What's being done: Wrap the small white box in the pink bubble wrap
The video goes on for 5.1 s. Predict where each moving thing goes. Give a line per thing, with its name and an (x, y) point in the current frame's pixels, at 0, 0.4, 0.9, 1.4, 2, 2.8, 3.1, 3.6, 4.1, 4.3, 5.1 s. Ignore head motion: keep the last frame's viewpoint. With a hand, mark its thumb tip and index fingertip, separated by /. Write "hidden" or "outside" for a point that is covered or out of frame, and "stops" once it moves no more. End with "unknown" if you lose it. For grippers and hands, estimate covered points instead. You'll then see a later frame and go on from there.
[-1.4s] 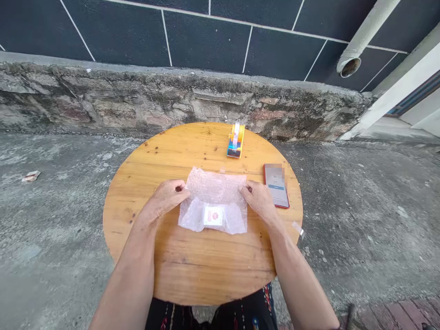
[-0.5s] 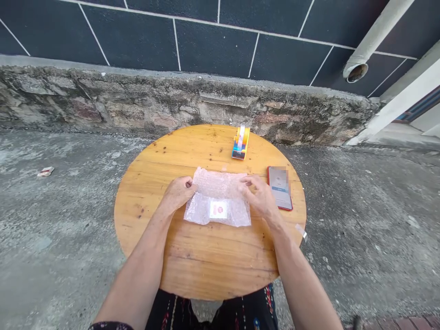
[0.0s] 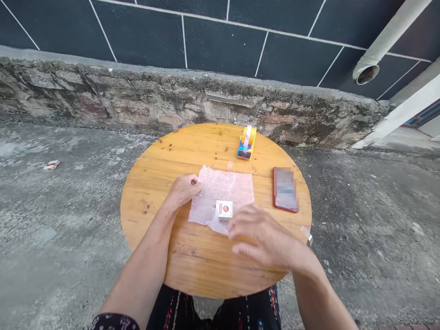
pink bubble wrap sheet: (222, 199) (222, 209) (220, 215) (218, 215) (218, 217) (212, 217) (220, 213) stops
small white box: (224, 209) (224, 209) (224, 209) (223, 209) (274, 228) stops
smartphone in red case: (285, 189) (285, 189) (285, 189) (285, 189) (285, 189) (285, 189) (285, 189) (285, 189) (285, 189) (285, 191) (283, 178)
left hand: (199, 185)/(195, 189) (199, 186)/(194, 189) (199, 186)/(195, 189) (200, 185)/(195, 189) (201, 185)/(195, 189) (200, 182)/(195, 181) (213, 185)/(212, 183) (219, 198)/(221, 194) stops
right hand: (232, 248)/(232, 246) (235, 274)/(229, 280) (209, 290)/(203, 293) (226, 222)/(223, 196) (280, 238)/(278, 215) (231, 244)/(232, 223) (229, 234)/(230, 215) (236, 244)/(235, 226) (292, 220)/(301, 206) (279, 210)/(298, 195) (279, 193)/(293, 176)

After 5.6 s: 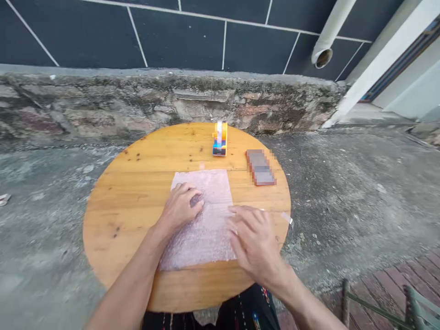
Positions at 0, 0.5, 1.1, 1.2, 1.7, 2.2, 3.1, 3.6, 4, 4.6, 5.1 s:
small white box: (257, 219) (257, 219) (257, 219) (257, 219) (254, 218) (201, 211) (197, 214) (198, 214) (200, 211) stops
left hand: (199, 200)/(201, 195) (194, 229)/(201, 213) (190, 237)/(197, 217) (188, 238)/(196, 220) (188, 256)/(196, 242) (188, 257)/(196, 241) (184, 253)/(191, 242) (181, 251)/(189, 243) stops
right hand: (239, 227)/(231, 217) (205, 217)/(200, 203) (215, 225)/(212, 214) (232, 226)/(226, 216) (253, 224)/(254, 206) (204, 220)/(196, 203) (203, 224)/(200, 205) (205, 225)/(201, 200) stops

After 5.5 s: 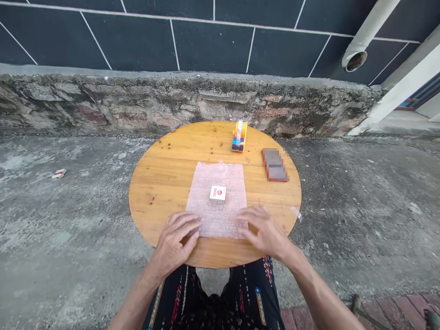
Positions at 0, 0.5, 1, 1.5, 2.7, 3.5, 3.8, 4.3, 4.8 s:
pink bubble wrap sheet: (217, 199) (217, 199) (217, 198) (217, 199) (218, 188) stops
left hand: (196, 231)/(203, 225) (200, 237)/(205, 225) (205, 224)/(213, 223) (206, 224)/(212, 225) (213, 196)/(215, 197) (213, 194)/(214, 192) (212, 193)/(214, 190) (202, 195)/(202, 195) (188, 216)/(187, 211)
right hand: (238, 228)/(233, 219) (230, 232)/(225, 234) (231, 210)/(228, 194) (223, 203)/(217, 188) (238, 195)/(232, 186) (221, 209)/(213, 199) stops

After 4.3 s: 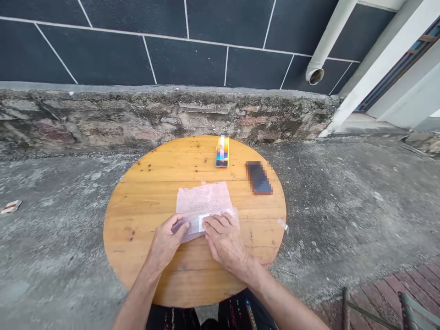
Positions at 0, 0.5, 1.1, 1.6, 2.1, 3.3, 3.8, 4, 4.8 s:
pink bubble wrap sheet: (206, 211) (205, 210) (206, 208) (204, 209) (206, 207) (209, 208) (211, 206) stops
left hand: (188, 222)/(189, 220) (174, 251)/(173, 243) (189, 226)/(188, 227) (194, 223)/(189, 229) (196, 225)/(194, 223) (202, 222)/(199, 223) (200, 219)/(196, 221) (201, 219)/(199, 221) (201, 223)/(208, 223)
right hand: (207, 234)/(200, 225) (208, 232)/(201, 224) (209, 230)/(202, 223) (209, 232)/(201, 224) (209, 233)/(201, 225) (208, 233)/(201, 226) (207, 233)/(201, 225) (209, 232)/(201, 225) (218, 227)/(206, 227)

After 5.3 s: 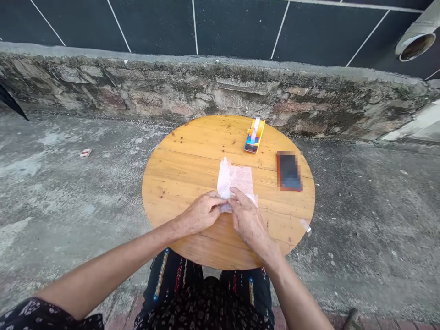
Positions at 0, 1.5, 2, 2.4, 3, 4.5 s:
left hand: (219, 207)/(233, 207) (222, 212)/(231, 208) (223, 210)/(230, 208) (223, 210)/(229, 208) (222, 210)/(230, 208) (224, 214)/(232, 213)
right hand: (237, 208)/(226, 201) (263, 214)/(258, 207) (238, 200)/(234, 193) (237, 203)/(230, 196) (232, 213)/(231, 196) (246, 205)/(246, 208)

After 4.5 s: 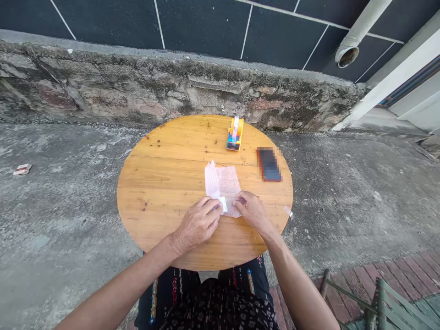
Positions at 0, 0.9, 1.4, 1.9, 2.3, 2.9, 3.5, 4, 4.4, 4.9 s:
right hand: (236, 202)/(237, 205) (241, 206)/(244, 212) (239, 207)/(243, 201) (233, 204)/(234, 206) (234, 202)/(235, 206) (234, 200)/(235, 206) (230, 203)/(231, 208) (230, 199)/(230, 205) (227, 197)/(228, 204) (223, 198)/(223, 205)

